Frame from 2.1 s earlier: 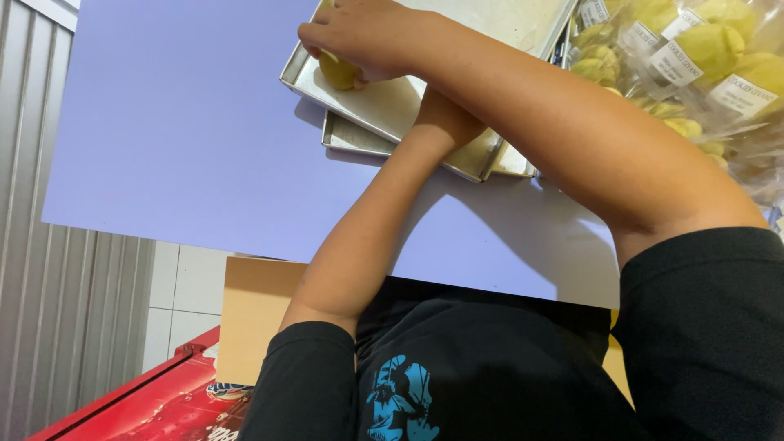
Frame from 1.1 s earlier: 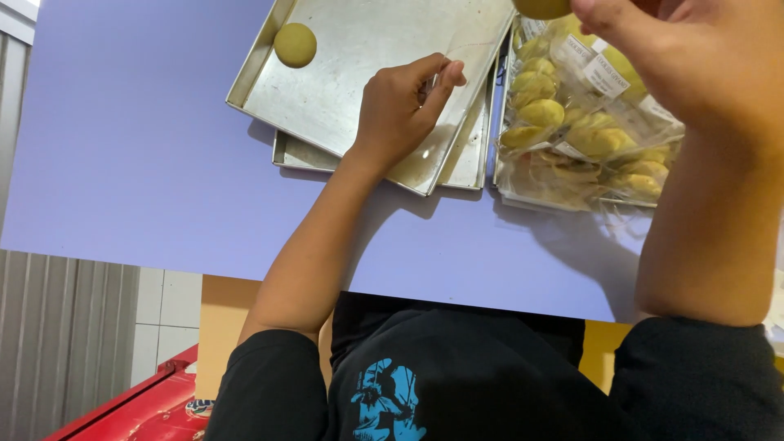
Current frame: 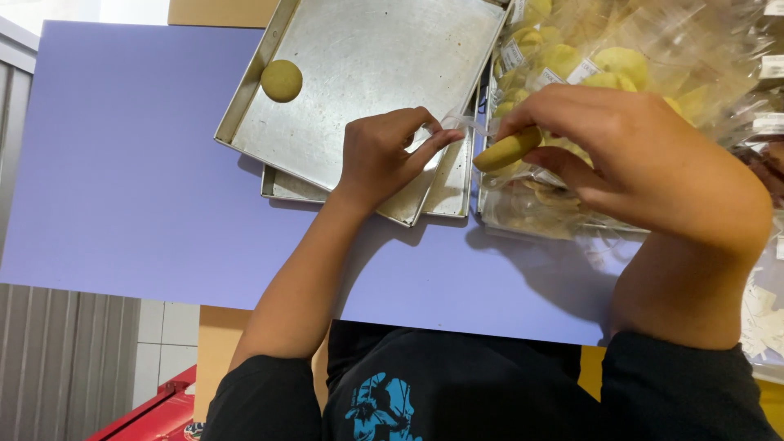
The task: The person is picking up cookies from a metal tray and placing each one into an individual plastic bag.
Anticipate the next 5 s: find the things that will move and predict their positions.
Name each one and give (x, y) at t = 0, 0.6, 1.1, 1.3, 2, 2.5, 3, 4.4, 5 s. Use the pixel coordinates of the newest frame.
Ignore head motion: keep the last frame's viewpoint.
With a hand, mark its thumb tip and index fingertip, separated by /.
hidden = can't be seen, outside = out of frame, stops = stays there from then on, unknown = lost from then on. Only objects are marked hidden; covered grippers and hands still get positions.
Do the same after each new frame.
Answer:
round green cookie: (507, 149) (477, 169) (463, 155) (466, 136) (478, 115) (475, 120) (495, 113) (480, 124) (516, 81)
small clear plastic bag: (463, 125) (455, 133) (447, 135) (446, 137) (452, 130) (447, 137) (451, 138) (454, 143) (471, 130)
left hand: (459, 136)/(429, 139) (461, 142)/(431, 142) (452, 135)/(433, 140) (443, 135)/(433, 139) (452, 134)/(445, 121) (437, 129)/(443, 132) (452, 137)/(450, 133) (443, 140)/(450, 137) (449, 130)/(445, 133)
right hand: (531, 160)/(508, 134) (502, 176)/(477, 151) (486, 165)/(469, 149) (488, 150)/(475, 130) (495, 128)/(492, 110) (491, 129)/(487, 111) (515, 126)/(505, 97) (492, 139)/(486, 121) (528, 93)/(522, 65)

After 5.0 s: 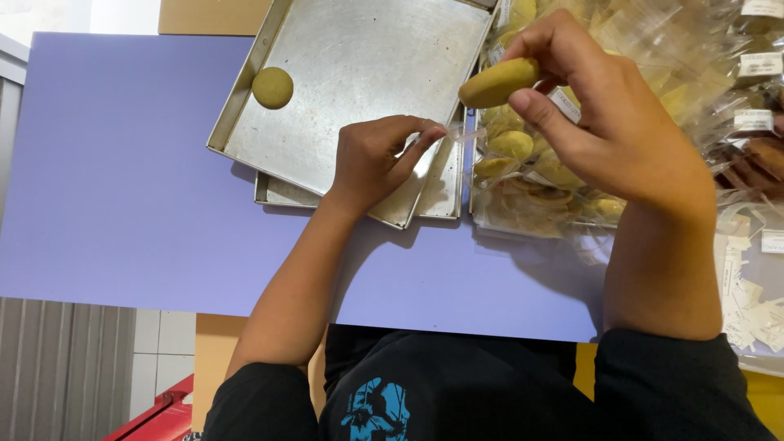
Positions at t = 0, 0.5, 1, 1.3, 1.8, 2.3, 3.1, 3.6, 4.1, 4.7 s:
round green cookie: (499, 83) (467, 125) (466, 121) (460, 122) (443, 131) (434, 137) stops
small clear plastic bag: (459, 132) (442, 135) (445, 134) (444, 133) (437, 139) (432, 140) (429, 133) (435, 130) stops
left hand: (438, 132)/(434, 136) (431, 128)/(431, 129) (440, 137)/(437, 132) (441, 140)/(440, 128) (454, 157)/(436, 133) (442, 145)/(435, 131) (441, 136)/(432, 121) (442, 132)/(430, 121) (446, 137)/(430, 129) (447, 138)/(434, 128)
right hand: (511, 95)/(505, 68) (478, 137)/(471, 119) (474, 133)/(472, 110) (477, 134)/(468, 117) (453, 136)/(446, 120) (447, 141)/(436, 122) (452, 162)/(442, 114) (503, 187)/(489, 125) (534, 246)/(517, 173) (540, 237)/(522, 165)

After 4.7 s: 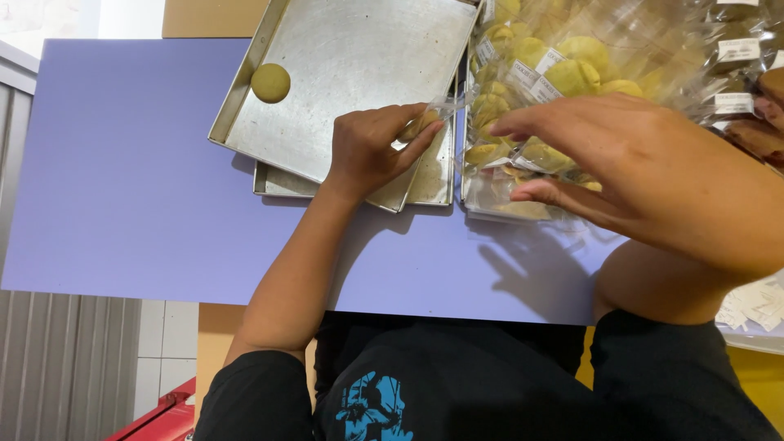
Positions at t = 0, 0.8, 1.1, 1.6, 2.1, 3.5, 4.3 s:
right hand: (520, 203)/(502, 135) (531, 204)/(514, 130) (534, 206)/(514, 130) (539, 198)/(525, 123) (548, 197)/(535, 120) (566, 198)/(554, 115) (547, 209)/(533, 129)

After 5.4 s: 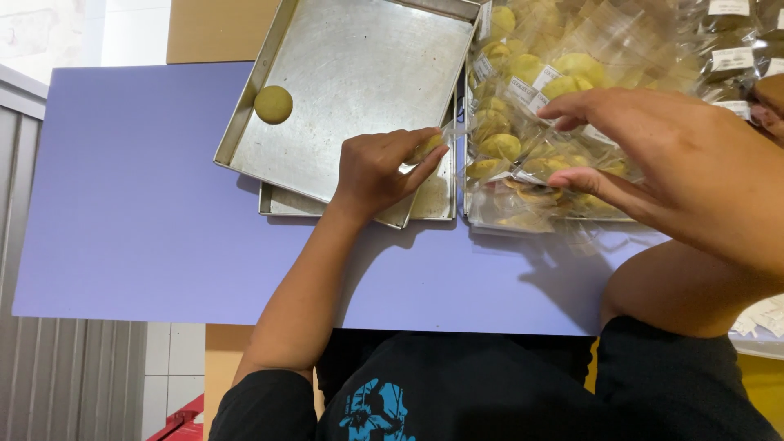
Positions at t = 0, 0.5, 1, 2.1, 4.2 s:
small clear plastic bag: (431, 142) (434, 137) (437, 138) (420, 125) (422, 133)
left hand: (443, 147)/(434, 136) (442, 142)/(431, 132) (443, 143)/(434, 132) (428, 131)/(419, 122) (430, 135)/(416, 130)
right hand: (558, 186)/(547, 109) (556, 196)/(544, 124) (575, 193)/(563, 116) outside unknown

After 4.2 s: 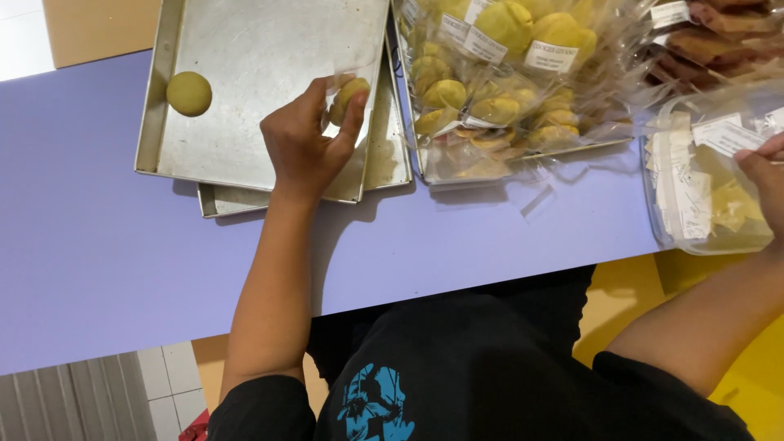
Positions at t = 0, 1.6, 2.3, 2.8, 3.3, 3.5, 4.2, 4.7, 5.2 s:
small clear plastic bag: (350, 92) (362, 103) (360, 103) (357, 111) (355, 109) (357, 110) (361, 105) (360, 89) (355, 93)
white printed paper label: hidden outside (363, 103) (359, 110) (361, 118) (364, 116) (359, 107) (360, 94) (354, 95)
left hand: (359, 92)/(344, 89) (372, 106)/(357, 106) (380, 107)/(363, 93) (380, 111)/(365, 93) (375, 115)/(357, 93) (378, 114)/(360, 94) (380, 117)/(336, 77) (378, 120)/(356, 125) (379, 123)/(362, 128)

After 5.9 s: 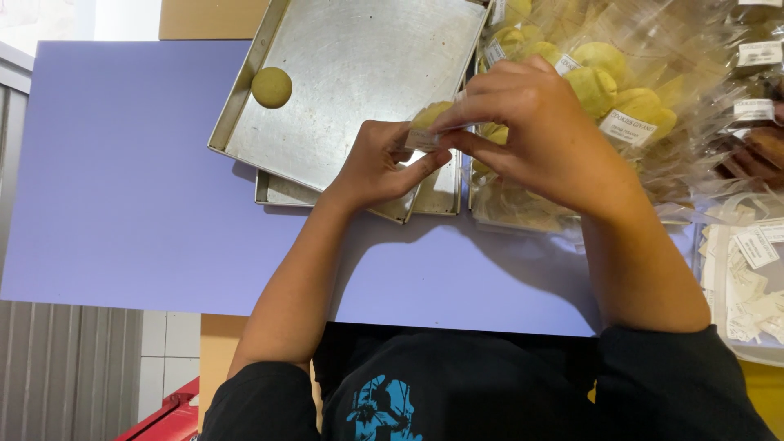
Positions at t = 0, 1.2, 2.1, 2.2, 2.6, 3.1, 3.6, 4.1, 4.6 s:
round green cookie: (434, 120) (440, 128) (445, 130) (452, 132) (445, 140) (687, 77) (657, 110) (634, 127) (634, 127)
small clear plastic bag: (435, 125) (440, 123) (441, 122) (447, 124) (444, 138) (678, 81) (653, 117) (631, 131) (631, 131)
white printed paper label: (423, 140) (428, 148) (436, 148) (449, 150) (438, 148) (654, 88) (634, 133) (616, 151) (616, 151)
left hand: (446, 155)/(424, 160) (442, 156)/(401, 167) (440, 157)/(430, 148) (437, 151)/(430, 131) (424, 138)/(435, 135) (434, 133)/(428, 143) stops
right hand: (444, 146)/(436, 131) (478, 58)/(487, 72) (454, 111)/(464, 114) (459, 115)/(469, 116) (450, 132)/(466, 130) (754, 75)/(704, 98) (713, 71)/(722, 80) (681, 114)/(728, 86) (528, 273)/(515, 248)

